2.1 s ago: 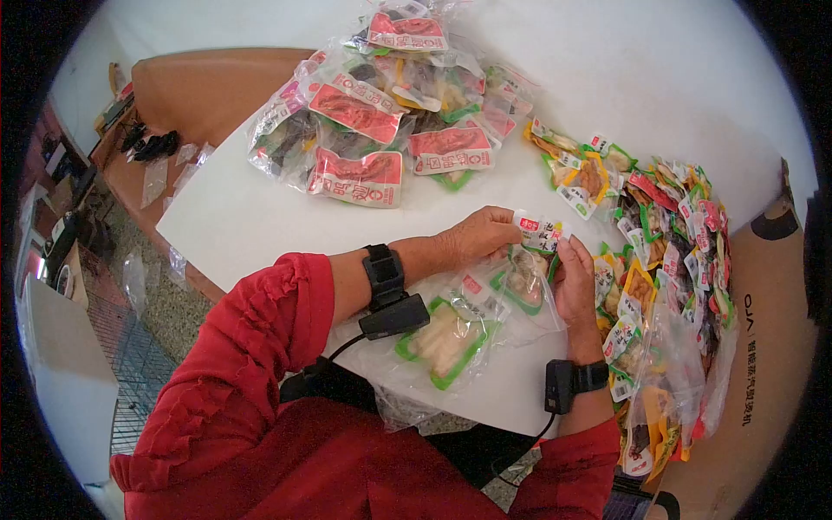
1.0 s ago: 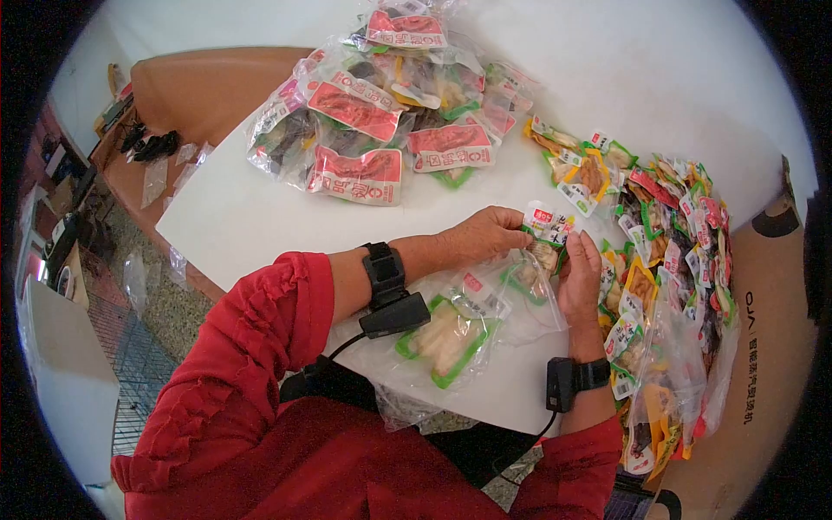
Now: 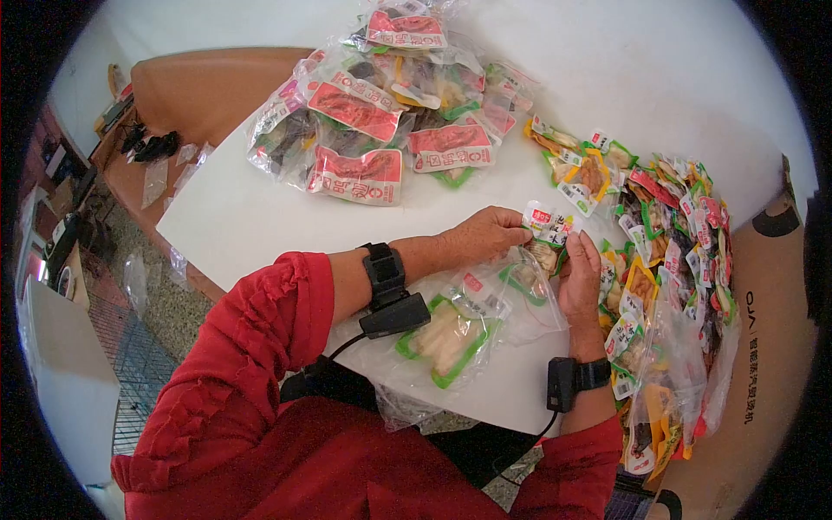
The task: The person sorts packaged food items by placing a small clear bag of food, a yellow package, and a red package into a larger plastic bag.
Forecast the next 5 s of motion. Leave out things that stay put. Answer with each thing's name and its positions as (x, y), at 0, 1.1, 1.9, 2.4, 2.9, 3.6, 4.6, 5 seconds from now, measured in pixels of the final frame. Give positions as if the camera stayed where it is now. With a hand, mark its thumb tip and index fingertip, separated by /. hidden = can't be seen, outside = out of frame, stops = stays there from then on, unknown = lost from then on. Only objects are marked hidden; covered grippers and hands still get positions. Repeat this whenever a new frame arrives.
small green-edged snack packet: (539, 252) (540, 251) (538, 251) (545, 247) (551, 221) (543, 237) (552, 236) (552, 236)
left hand: (531, 237)/(536, 243) (529, 232)/(531, 243) (530, 231)/(530, 245) (533, 238)/(535, 243) (531, 276)/(529, 220) (536, 239)/(546, 236) (532, 263)/(551, 235) (526, 264)/(547, 234)

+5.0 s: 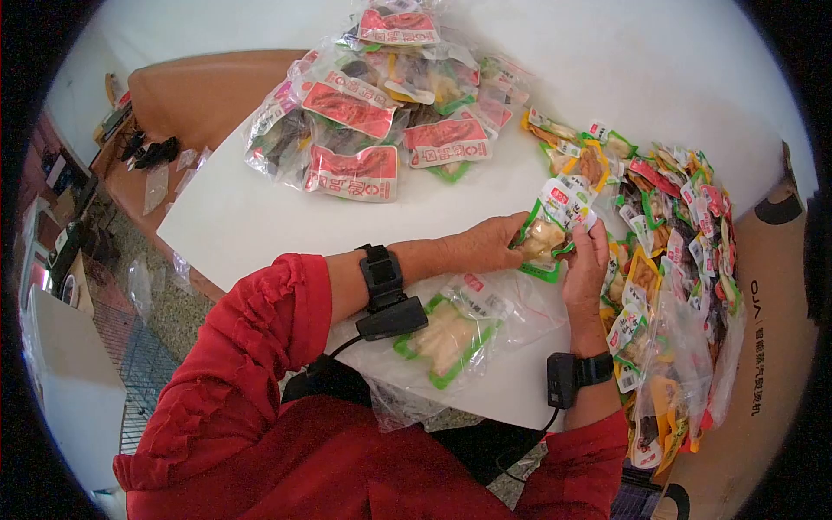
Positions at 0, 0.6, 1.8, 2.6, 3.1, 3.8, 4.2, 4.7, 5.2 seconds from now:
small green-edged snack packet: (550, 227) (551, 229) (551, 229) (552, 229) (551, 229) (541, 256) (466, 263) (421, 281) (436, 282)
clear zip bag with a green packet inside: (469, 321) (469, 321) (469, 321) (469, 321) (469, 321) (469, 312) (469, 298) (450, 310) (462, 288)
left hand: (525, 257)/(545, 226) (524, 258)/(544, 228) (521, 258)/(544, 230) (522, 258)/(542, 230) (529, 256)/(539, 231) (538, 240)/(528, 234) (540, 226)/(533, 219) (550, 229)/(547, 226) (508, 191)/(505, 196)
right hand: (581, 226)/(576, 218) (579, 225)/(575, 217) (577, 225)/(573, 221) (578, 225)/(573, 216) (576, 225)/(573, 218) (565, 224)/(562, 206) (546, 233)/(525, 224) (485, 292)/(467, 264) (553, 228)/(544, 218)

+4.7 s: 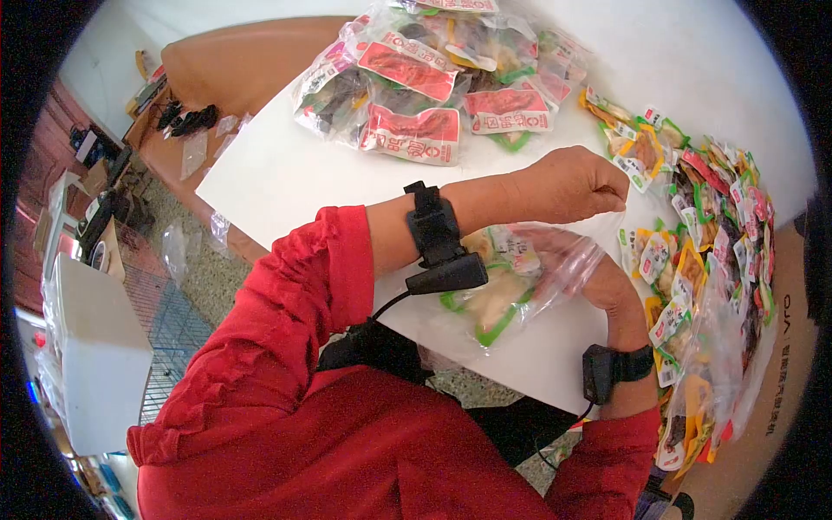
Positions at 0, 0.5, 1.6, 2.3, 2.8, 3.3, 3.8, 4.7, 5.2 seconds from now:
clear zip bag with a green packet inside: (512, 281) (521, 259) (523, 250) (533, 290) stops
yellow-edged snack packet: (642, 157) (642, 157) (629, 157) (639, 199) (603, 228) (602, 236) stops
left hand: (617, 207)/(613, 203) (573, 165)/(568, 170) (570, 136)/(580, 164) (607, 201)/(608, 215) (598, 197)/(600, 204) (598, 203)/(599, 212) (593, 211)/(600, 217) stops
right hand: (547, 265)/(529, 235) (613, 208)/(604, 197) (675, 165)/(662, 161) (659, 204)/(651, 192) (619, 215)/(612, 217) (615, 215)/(603, 211) (629, 209)/(612, 210) (626, 212)/(611, 208) (621, 214)/(609, 208)

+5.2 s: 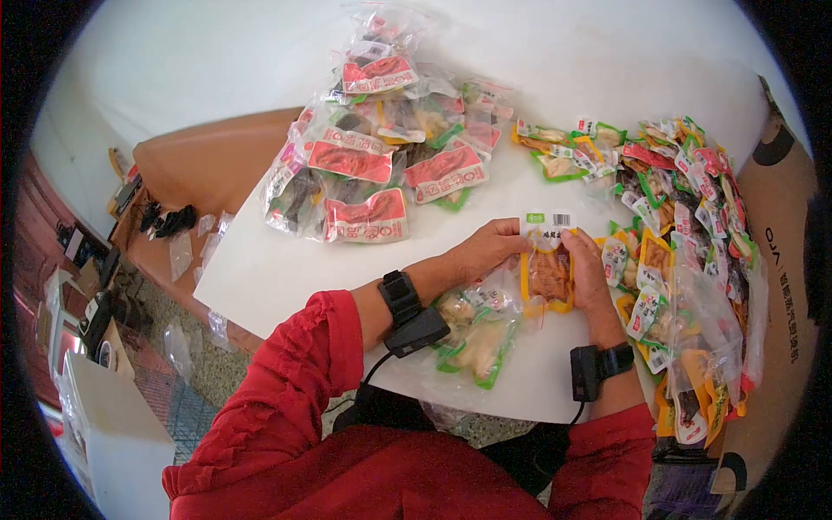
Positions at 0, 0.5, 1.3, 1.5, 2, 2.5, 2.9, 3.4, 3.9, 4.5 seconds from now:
right hand: (565, 234)/(557, 231) (561, 238)/(553, 237) (559, 248)/(552, 240) stops

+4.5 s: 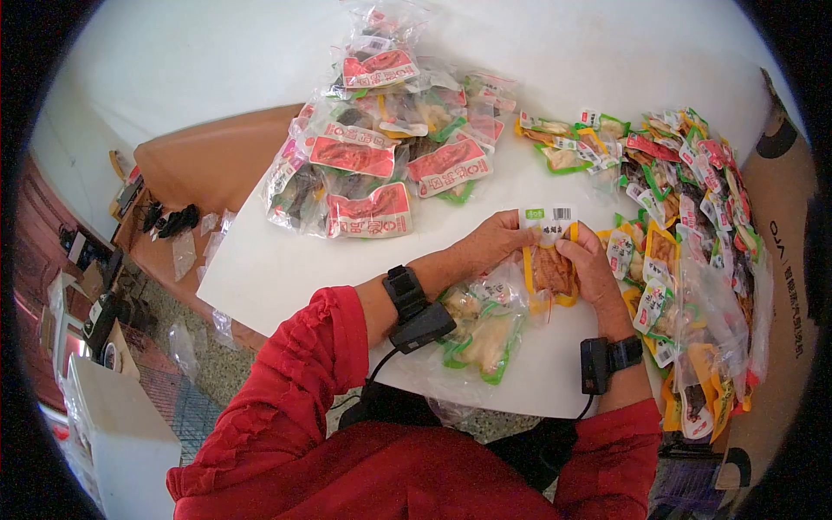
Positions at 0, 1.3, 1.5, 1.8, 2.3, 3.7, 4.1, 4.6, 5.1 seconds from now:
right hand: (560, 242)/(553, 236) (572, 230)/(567, 229) (577, 225)/(569, 226) (588, 219)/(575, 231) stops

